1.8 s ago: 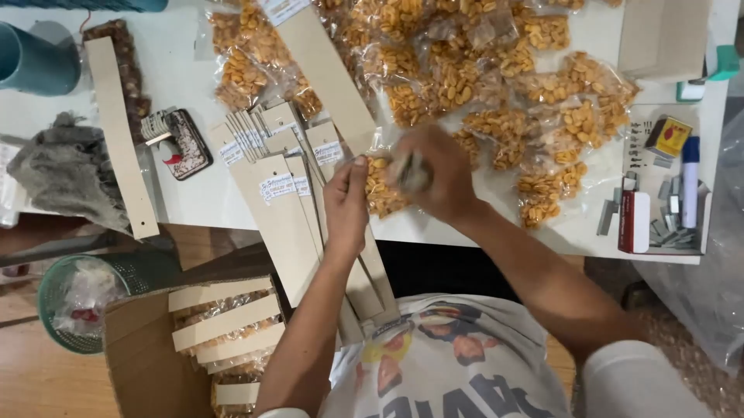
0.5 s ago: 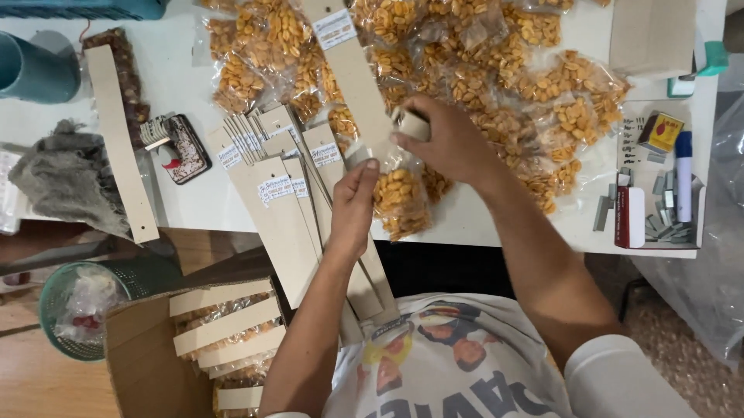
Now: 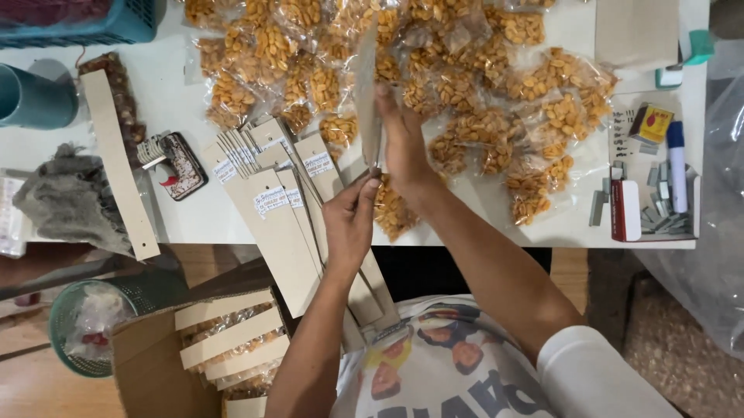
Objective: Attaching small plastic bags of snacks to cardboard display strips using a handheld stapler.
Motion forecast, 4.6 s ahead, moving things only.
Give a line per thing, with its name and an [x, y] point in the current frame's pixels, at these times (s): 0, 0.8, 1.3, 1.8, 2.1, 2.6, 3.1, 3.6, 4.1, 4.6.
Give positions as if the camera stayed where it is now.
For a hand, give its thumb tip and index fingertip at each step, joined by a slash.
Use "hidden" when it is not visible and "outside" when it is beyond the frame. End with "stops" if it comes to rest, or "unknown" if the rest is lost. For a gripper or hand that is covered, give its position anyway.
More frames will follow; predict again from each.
beige handheld stapler: [382, 116] [368, 122] [343, 88] [357, 80] [364, 78] [339, 121] [301, 122] [276, 68] [303, 115] [271, 93]
labeled cardboard display strip: [369, 104] [307, 108] [314, 116] [267, 137] [276, 143] [289, 125] [293, 133] [271, 160] [266, 144] [271, 147]
small snack bag: [395, 218] [386, 228] [381, 225] [369, 233] [376, 237] [372, 235] [362, 235] [371, 231] [363, 239] [363, 234]
small snack bag: [389, 197] [376, 209] [372, 208] [352, 213] [358, 216] [359, 219] hidden hidden hidden hidden
small snack bag: hidden [363, 182] [359, 183] [334, 190] [339, 191] [349, 204] hidden hidden hidden hidden
left hand: [375, 180]/[383, 173] [336, 160]/[354, 167] [331, 168]/[343, 197] [300, 179]/[312, 198] [300, 182]/[294, 176] [282, 170]/[313, 174] [308, 176]/[334, 172] [270, 184]/[273, 176] [276, 166]/[297, 185] [280, 176]/[310, 194]
right hand: [379, 94]/[360, 114] [352, 145]/[359, 130] [324, 81]/[317, 107] [336, 93]/[357, 108] [346, 94]/[362, 61] [326, 144]/[324, 104] [277, 81]/[279, 100] [283, 67]/[274, 50] [288, 141]/[300, 132] [246, 96]/[254, 101]

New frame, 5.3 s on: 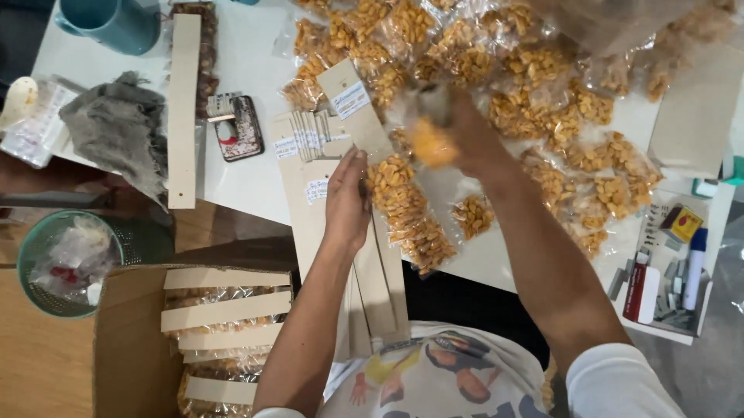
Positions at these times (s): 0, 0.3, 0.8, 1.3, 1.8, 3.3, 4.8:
beige handheld stapler: [430, 102] [418, 110] [383, 101] [433, 47] [398, 106] [563, 212] hidden
labeled cardboard display strip: [372, 145] [377, 139] [373, 136] [357, 149] [371, 145] [252, 408] hidden
small snack bag: [389, 176] [403, 199] hidden hidden hidden hidden hidden
small snack bag: [431, 142] [398, 166] [390, 172] [375, 174] [401, 194] hidden hidden
left hand: [361, 155]/[358, 147] [379, 148]/[391, 144] [372, 160]/[372, 188] [343, 157]/[338, 148] [362, 150]/[381, 157] [305, 394]/[293, 367] [372, 272]/[350, 250]
right hand: [415, 114]/[418, 111] [398, 122]/[406, 129] [390, 50]/[372, 90] [395, 68]/[399, 60] [380, 124]/[384, 117] [559, 179]/[555, 181] unknown

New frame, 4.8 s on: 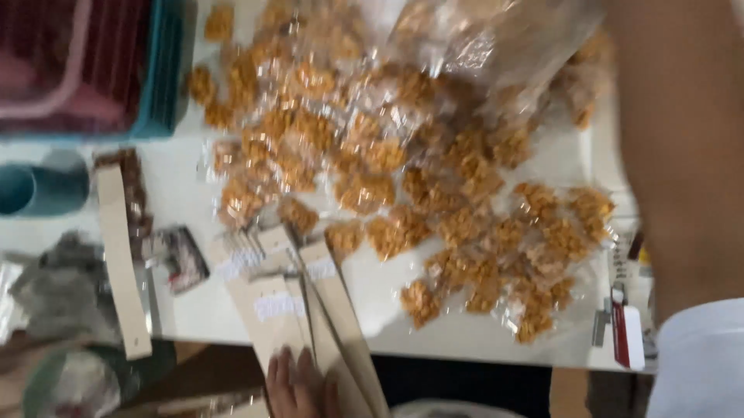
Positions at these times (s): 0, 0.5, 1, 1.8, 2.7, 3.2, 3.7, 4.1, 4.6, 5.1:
beige handheld stapler: hidden hidden [410, 121] [438, 166] [444, 275] [416, 305] [409, 277] [424, 269] [546, 262] [458, 252]
labeled cardboard display strip: hidden [294, 333] [294, 333] [303, 352] [194, 319] [340, 200] [329, 201] [429, 211] [369, 178] [390, 188]
small snack bag: hidden hidden hidden hidden hidden [376, 337] [384, 313] [420, 334] [420, 302] [428, 324]
left hand: [331, 372]/[304, 355] [333, 376]/[310, 352] [328, 404]/[307, 379] [316, 417]/[295, 396] [304, 399]/[284, 376] [343, 303]/[371, 284] [360, 302]/[355, 273] [404, 313]/[387, 286] [400, 273]/[409, 273] [409, 283]/[414, 306]

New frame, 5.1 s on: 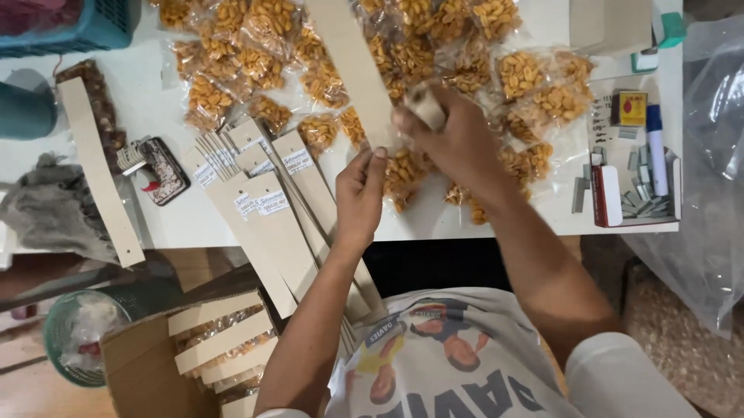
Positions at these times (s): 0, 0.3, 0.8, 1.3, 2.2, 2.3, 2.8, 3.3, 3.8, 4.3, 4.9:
beige handheld stapler: [424, 108] [414, 117] [501, 90] [500, 91] [410, 110] [399, 109] [453, 140] [424, 136] [412, 126] [434, 190] [407, 132]
labeled cardboard display strip: [355, 64] [403, 71] [324, 67] [312, 96] [332, 80] [329, 81] [379, 118] [362, 86] [386, 81] [345, 91] [379, 93]
small snack bag: [401, 192] [409, 191] [394, 190] [389, 199] [397, 196] [398, 197] [401, 200] [404, 207] [408, 206] [403, 217] [408, 216]
small snack bag: hidden hidden hidden hidden hidden hidden hidden [424, 163] [405, 192] [392, 187] hidden
small snack bag: hidden hidden hidden hidden hidden hidden hidden hidden hidden [429, 148] [406, 196]
left hand: [378, 151]/[386, 176] [400, 171]/[411, 171] [367, 161]/[359, 185] [354, 170]/[360, 163] [368, 175]/[378, 166] [373, 177]/[380, 173] [376, 183]/[377, 166] [363, 166]/[371, 162] [389, 177]/[403, 196] [361, 167]/[365, 168] [392, 175]/[398, 202]
right hand: [403, 118]/[409, 120] [423, 72]/[388, 113] [500, 94]/[499, 69] [476, 112]/[482, 92] [400, 89]/[388, 115] [395, 84]/[386, 118] [440, 141]/[440, 109] [406, 154]/[410, 139] [404, 92]/[387, 129] [431, 166]/[438, 168] [417, 115]/[396, 129]

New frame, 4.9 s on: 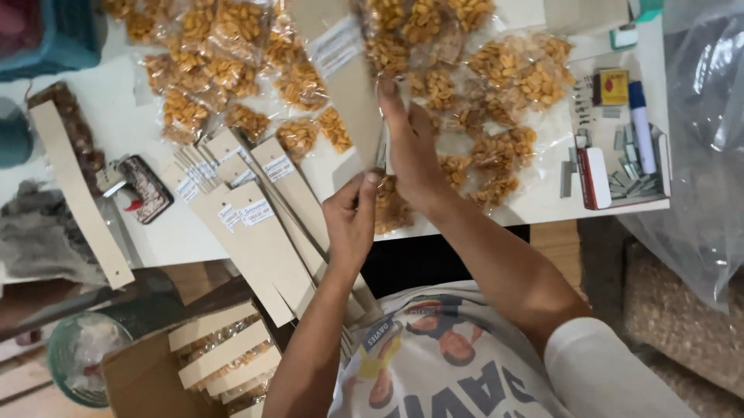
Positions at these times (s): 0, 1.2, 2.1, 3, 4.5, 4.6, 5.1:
beige handheld stapler: [385, 130] [397, 121] [410, 137] [324, 120] [310, 112] [308, 84] [329, 203]
labeled cardboard display strip: [352, 93] [294, 114] [245, 148] [285, 126] [301, 119] [289, 116] [274, 115]
small snack bag: [393, 216] [388, 230] [357, 235] [351, 235] [370, 228] [369, 224] [374, 228]
small snack bag: [389, 195] [360, 187] [323, 202] [342, 214] hidden hidden hidden
left hand: [373, 175]/[382, 203] [327, 172]/[329, 166] [284, 186]/[297, 189] [312, 183]/[325, 208] [326, 174]/[327, 156] [316, 168]/[321, 154] [277, 144]/[308, 140]
right hand: [391, 112]/[374, 128] [398, 136]/[411, 111] [392, 153]/[417, 136] [299, 105]/[301, 119] [292, 75]/[297, 115] [302, 93]/[293, 96] [303, 175]/[310, 171]

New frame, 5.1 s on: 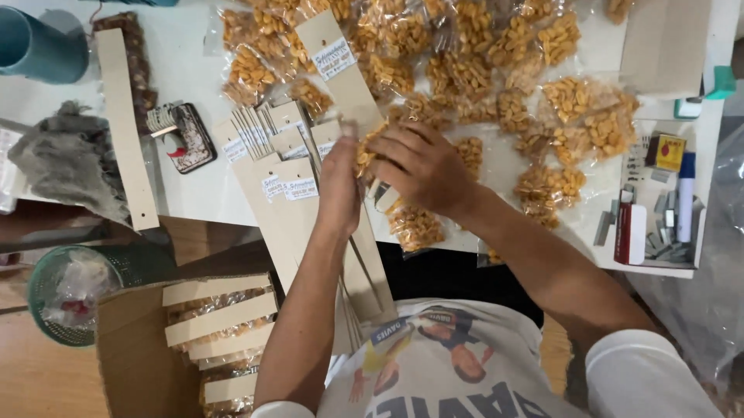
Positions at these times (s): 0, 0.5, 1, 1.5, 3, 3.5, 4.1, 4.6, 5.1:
beige handheld stapler: [385, 197] [409, 98] [453, 124] [460, 98] [479, 67] [509, 47] [444, 91] [419, 174] [462, 155]
labeled cardboard display strip: [351, 99] [389, 109] [402, 108] [411, 112] [405, 120] [425, 108] [425, 112] [395, 91] [399, 99]
small snack bag: [418, 232] [423, 233] [455, 234] [475, 233] [451, 236] [444, 233] [449, 231] [440, 241] [442, 241]
small snack bag: [372, 151] [405, 173] [417, 182] [428, 190] [432, 171] [439, 165] [431, 170] hidden hidden
small snack bag: hidden hidden hidden hidden hidden hidden hidden [399, 122] [412, 137]
left hand: [349, 127]/[374, 131] [392, 151]/[387, 180] [411, 156]/[409, 168] [410, 162]/[411, 171] [409, 152]/[418, 176] [419, 143]/[429, 126] [417, 150]/[429, 149] [372, 109]/[388, 122] [392, 118]/[396, 147]
right hand: [368, 164]/[374, 162] [413, 49]/[395, 92] [421, 173]/[429, 122] [676, 165]/[669, 161] outside [472, 37]/[470, 42] [438, 67]/[422, 74] [417, 134]/[423, 134] [436, 152]/[447, 129]

